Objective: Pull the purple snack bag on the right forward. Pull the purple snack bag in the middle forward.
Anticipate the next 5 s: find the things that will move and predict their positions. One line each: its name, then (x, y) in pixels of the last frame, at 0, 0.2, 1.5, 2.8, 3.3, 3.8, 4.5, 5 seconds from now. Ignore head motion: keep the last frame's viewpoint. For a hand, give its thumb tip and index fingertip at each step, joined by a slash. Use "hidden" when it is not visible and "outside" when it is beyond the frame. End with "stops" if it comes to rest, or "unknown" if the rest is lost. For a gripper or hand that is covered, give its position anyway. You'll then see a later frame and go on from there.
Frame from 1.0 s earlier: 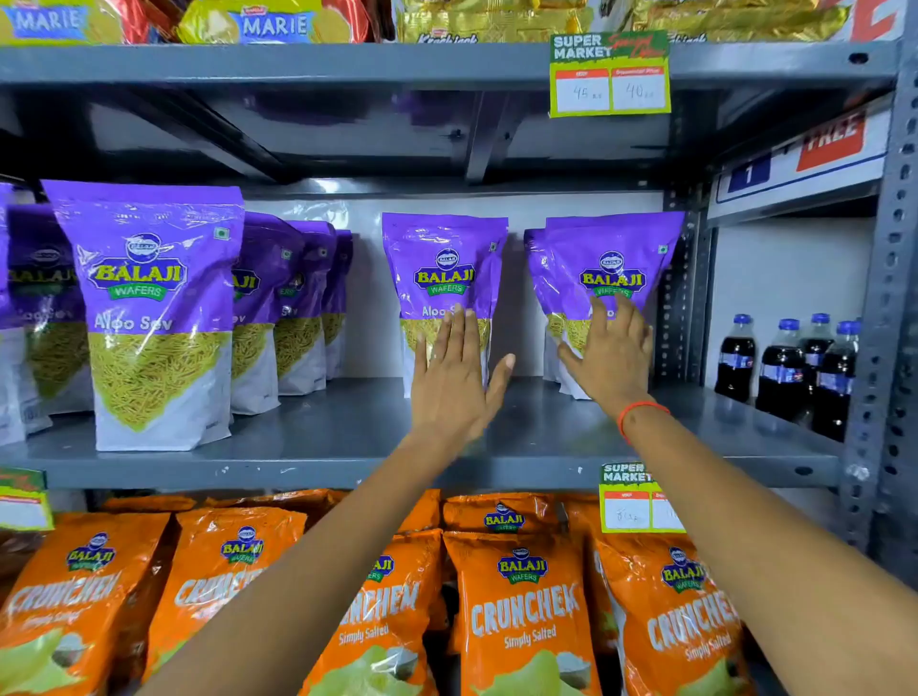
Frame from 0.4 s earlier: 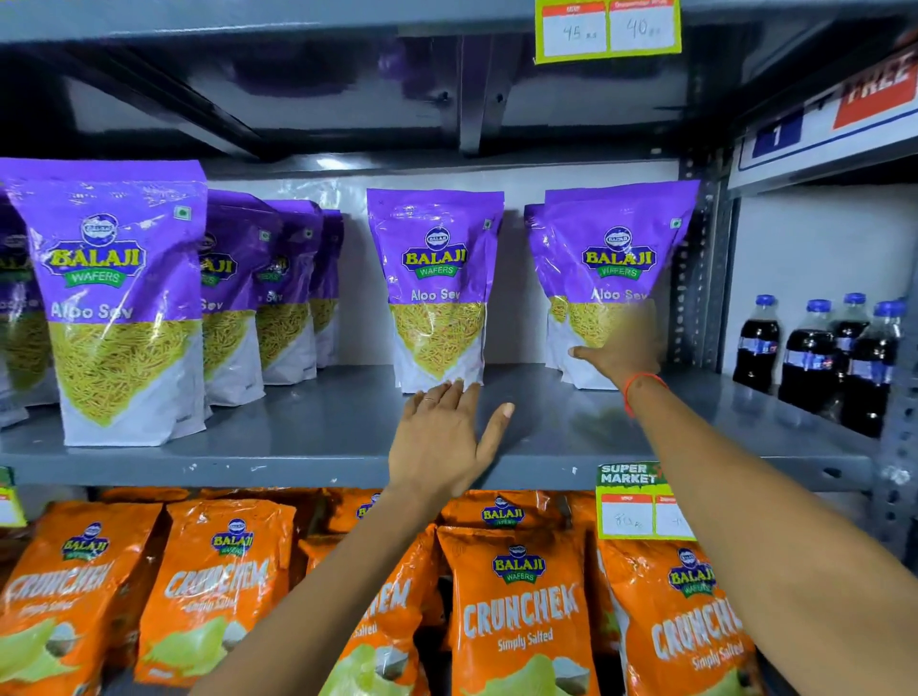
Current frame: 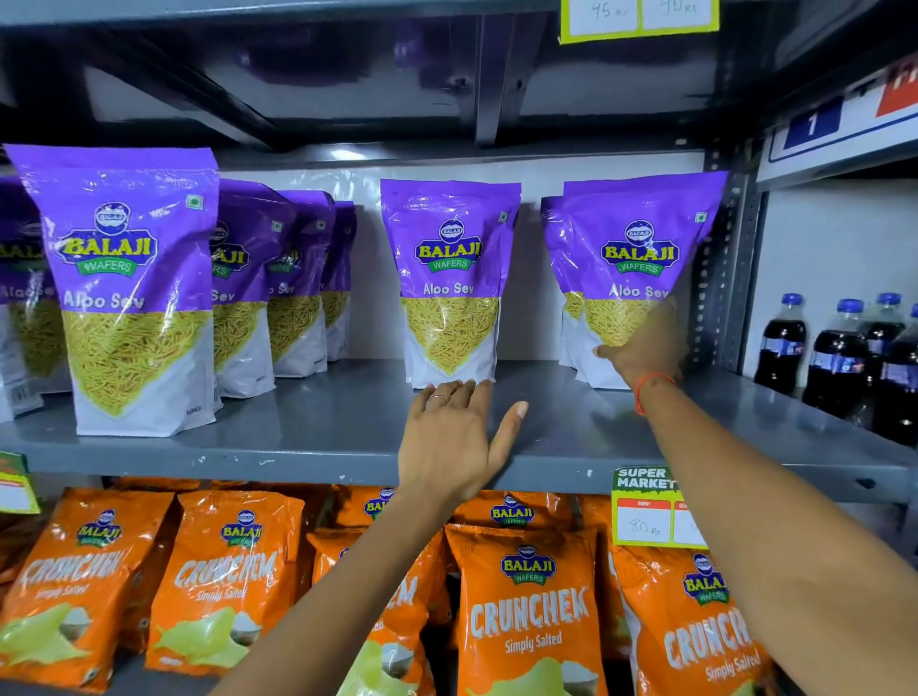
purple Balaji Aloo Sev bag: (634, 280) (638, 280) (689, 284) (732, 285) (734, 284) (743, 284) stops
left hand: (514, 406)/(481, 406) (515, 404)/(480, 402) (514, 455)/(487, 422) (518, 452)/(487, 441) (519, 452)/(486, 437) (460, 443)/(432, 423) (375, 424)/(357, 389) (373, 424)/(353, 382)
right hand: (593, 355)/(671, 312) (595, 355)/(669, 315) (639, 387)/(744, 327) (678, 396)/(792, 330) (680, 393)/(797, 334) (582, 341)/(628, 299) (404, 330)/(484, 290) (404, 354)/(502, 310)

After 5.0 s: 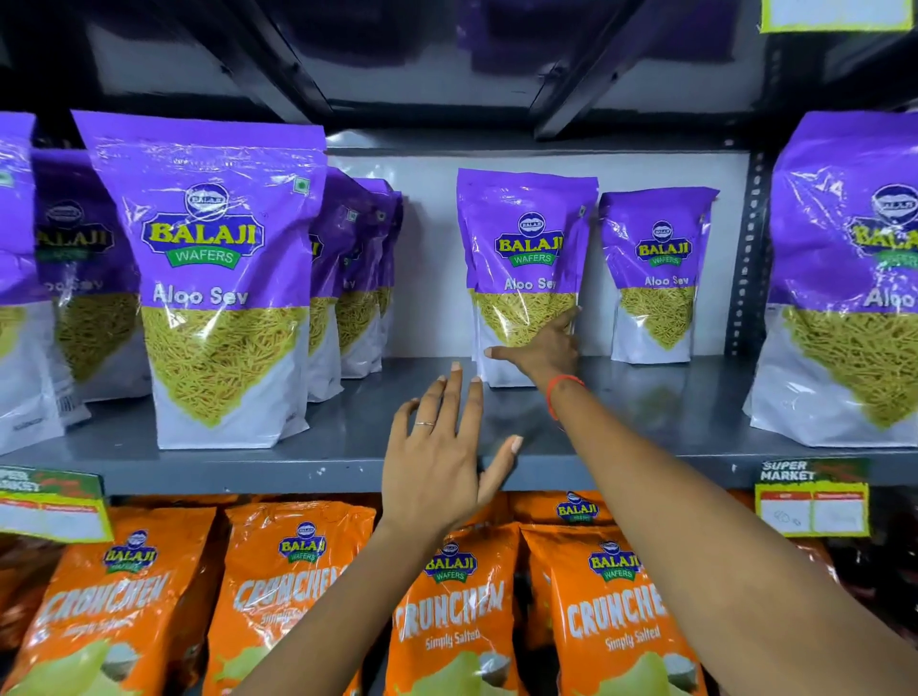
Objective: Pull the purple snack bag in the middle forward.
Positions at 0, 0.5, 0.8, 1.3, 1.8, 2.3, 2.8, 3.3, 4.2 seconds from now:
purple Balaji Aloo Sev bag: (526, 278) (526, 278) (529, 278) (531, 279) (536, 280) (533, 280) (553, 280) (577, 281) (582, 282)
left hand: (507, 427)/(465, 383) (490, 430)/(445, 393) (491, 431)/(446, 397) (490, 430)/(447, 407) stops
right hand: (484, 352)/(582, 306) (484, 353)/(575, 305) (488, 355)/(575, 305) (500, 360)/(594, 303) (488, 368)/(596, 314) (489, 364)/(592, 312) (497, 375)/(623, 316) (511, 390)/(661, 324) (516, 392)/(672, 332)

